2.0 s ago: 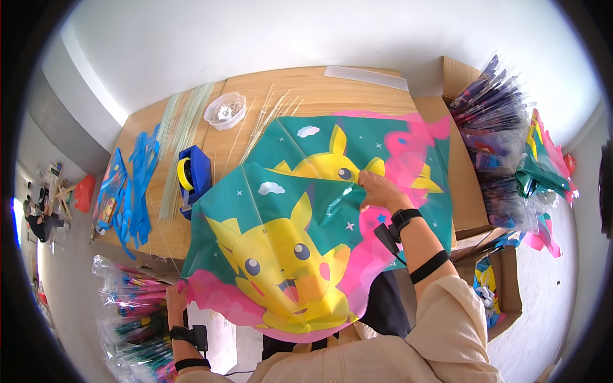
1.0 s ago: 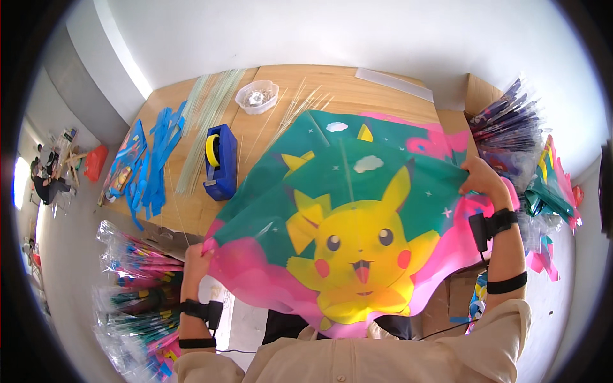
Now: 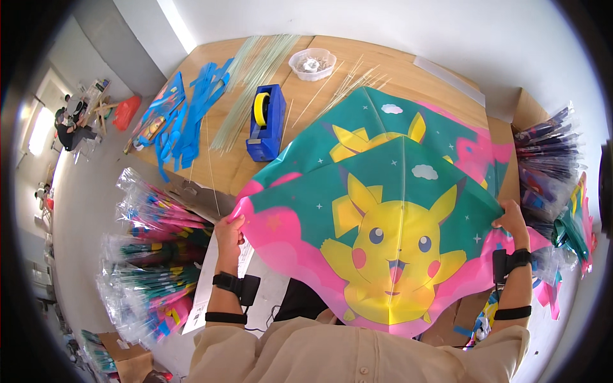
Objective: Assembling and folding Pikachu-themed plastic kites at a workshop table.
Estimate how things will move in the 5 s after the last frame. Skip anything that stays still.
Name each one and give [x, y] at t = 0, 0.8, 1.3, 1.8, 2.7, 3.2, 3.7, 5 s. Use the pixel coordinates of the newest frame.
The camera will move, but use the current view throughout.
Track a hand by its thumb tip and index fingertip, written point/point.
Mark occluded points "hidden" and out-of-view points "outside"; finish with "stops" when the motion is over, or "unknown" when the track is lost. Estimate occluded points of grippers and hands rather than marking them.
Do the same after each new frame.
teal and pink Pikachu kite sheets: [398, 244] [412, 241] [423, 247] [419, 223] [390, 174] [393, 171] [396, 162] [384, 169]
left hand: [243, 215]/[243, 218] [334, 182]/[325, 153] [353, 180]/[360, 158] [305, 184]/[303, 180] [283, 152]/[282, 149] [290, 153]/[287, 148] [296, 158]/[287, 147] [227, 204]/[237, 202]
right hand: [497, 226]/[500, 213] [509, 223]/[512, 216] [560, 251]/[571, 246] [529, 193]/[530, 184] [465, 138]/[461, 136] [462, 136]/[460, 133] [362, 192]/[361, 173] [262, 206]/[265, 194]

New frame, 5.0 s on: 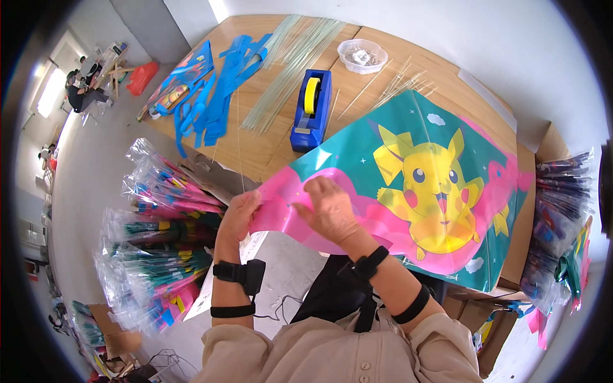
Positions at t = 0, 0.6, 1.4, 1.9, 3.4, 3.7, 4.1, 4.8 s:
teal and pink Pikachu kite sheets: [433, 184] [430, 181] [423, 181] [414, 190] [383, 181] [400, 185] [398, 184] [412, 184]
left hand: [260, 194]/[270, 193] [262, 215]/[261, 201] [250, 215]/[250, 215] [251, 215]/[253, 214] [256, 183]/[260, 184] [262, 177]/[266, 181] [293, 192]/[300, 187] [347, 213]/[329, 186]
right hand: [301, 202]/[308, 191] [288, 202]/[291, 193] [272, 185]/[269, 183] [254, 219]/[254, 217] [388, 137]/[381, 124] [307, 166]/[303, 163] [339, 192]/[335, 185] [388, 208]/[394, 199]

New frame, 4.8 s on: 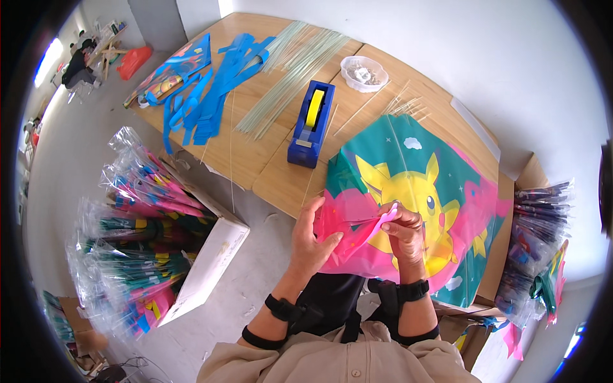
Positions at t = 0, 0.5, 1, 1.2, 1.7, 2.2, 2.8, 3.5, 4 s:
left hand: [341, 230]/[325, 201] [340, 228]/[330, 199] [331, 215]/[327, 201] [298, 204]/[288, 194] [295, 210]/[278, 195] [346, 234]/[328, 202] [329, 210]/[322, 200] [273, 204]/[273, 202] [274, 200]/[275, 195]
right hand: [382, 228]/[388, 220] [398, 223]/[404, 215] [396, 227]/[402, 218] [404, 229]/[409, 220] [472, 240]/[470, 226] [401, 240]/[406, 228] [405, 247]/[407, 237] [529, 263]/[533, 254] [517, 252]/[517, 251]

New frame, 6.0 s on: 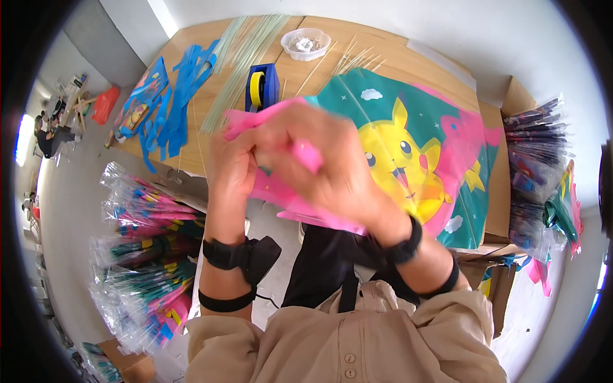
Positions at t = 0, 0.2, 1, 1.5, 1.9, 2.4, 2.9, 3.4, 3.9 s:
teal and pink Pikachu kite sheets: [386, 160] [395, 162] [409, 165] [415, 171] [394, 171] [398, 173] [420, 171] [432, 166] [418, 181]
left hand: [264, 127]/[265, 123] [277, 99]/[283, 95] [333, 37]/[341, 37] [308, 61]/[318, 59] [232, 170]/[240, 160] [244, 211]/[250, 200] [252, 81]/[263, 65] outside [246, 43]/[248, 33]
right hand: [271, 147]/[267, 134] [304, 275]/[294, 265] [327, 204]/[319, 198] [338, 209]/[324, 201] [300, 207]/[283, 201] [317, 211]/[292, 207] [421, 202]/[413, 192] [437, 223]/[438, 215] [427, 229]/[429, 225]

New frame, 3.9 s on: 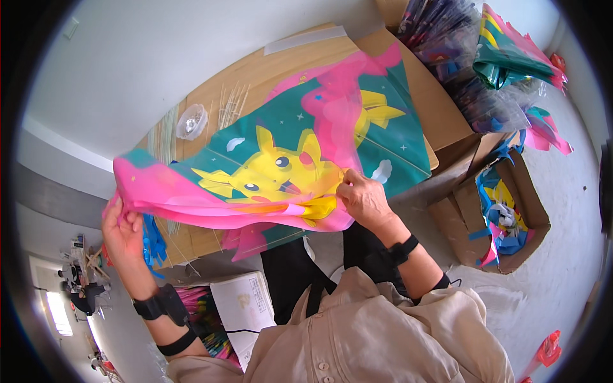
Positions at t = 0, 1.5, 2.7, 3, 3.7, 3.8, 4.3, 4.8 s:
teal and pink Pikachu kite sheets: [273, 180] [275, 163] [278, 168] [280, 167] [296, 178] stops
left hand: [117, 200]/[117, 191] [217, 287]/[217, 287] [334, 218]/[331, 191] [329, 207]/[328, 193] [354, 223]/[352, 209] [356, 224]/[351, 210] [329, 206]/[329, 197] [330, 216]/[336, 199]
right hand: [346, 200]/[344, 195] [324, 202]/[324, 199] [369, 206]/[369, 215] [365, 206]/[364, 214] [369, 203]/[363, 212] [370, 202]/[363, 212] [373, 205]/[369, 212] [360, 209]/[362, 219]

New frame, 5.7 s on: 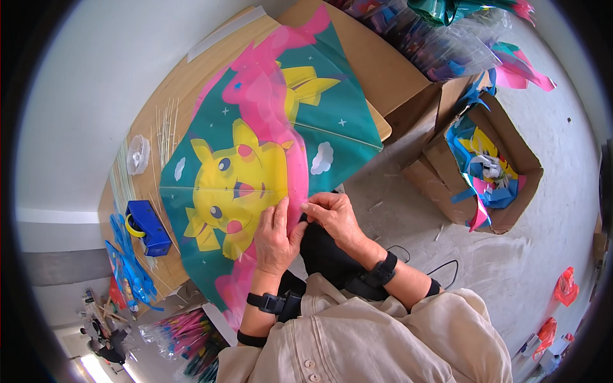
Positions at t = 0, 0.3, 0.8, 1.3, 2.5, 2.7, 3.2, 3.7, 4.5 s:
teal and pink Pikachu kite sheets: [227, 190] [229, 190] [231, 190] [231, 190] [233, 192] [236, 185] [232, 182] [243, 178] [219, 169]
left hand: [300, 217]/[289, 202] [281, 211]/[282, 207] [267, 210]/[271, 215] [282, 215]/[279, 210] [271, 254]/[263, 231] [254, 258]/[247, 239] [175, 266]/[172, 252] [199, 272]/[200, 261] [128, 232]/[129, 236]
right hand: [303, 206]/[302, 209] [300, 208]/[297, 208] [274, 205]/[302, 204] [300, 189]/[295, 199] [316, 198]/[307, 200] [320, 199]/[312, 200] [324, 196]/[317, 197] [328, 193]/[319, 196] [337, 176]/[324, 180]

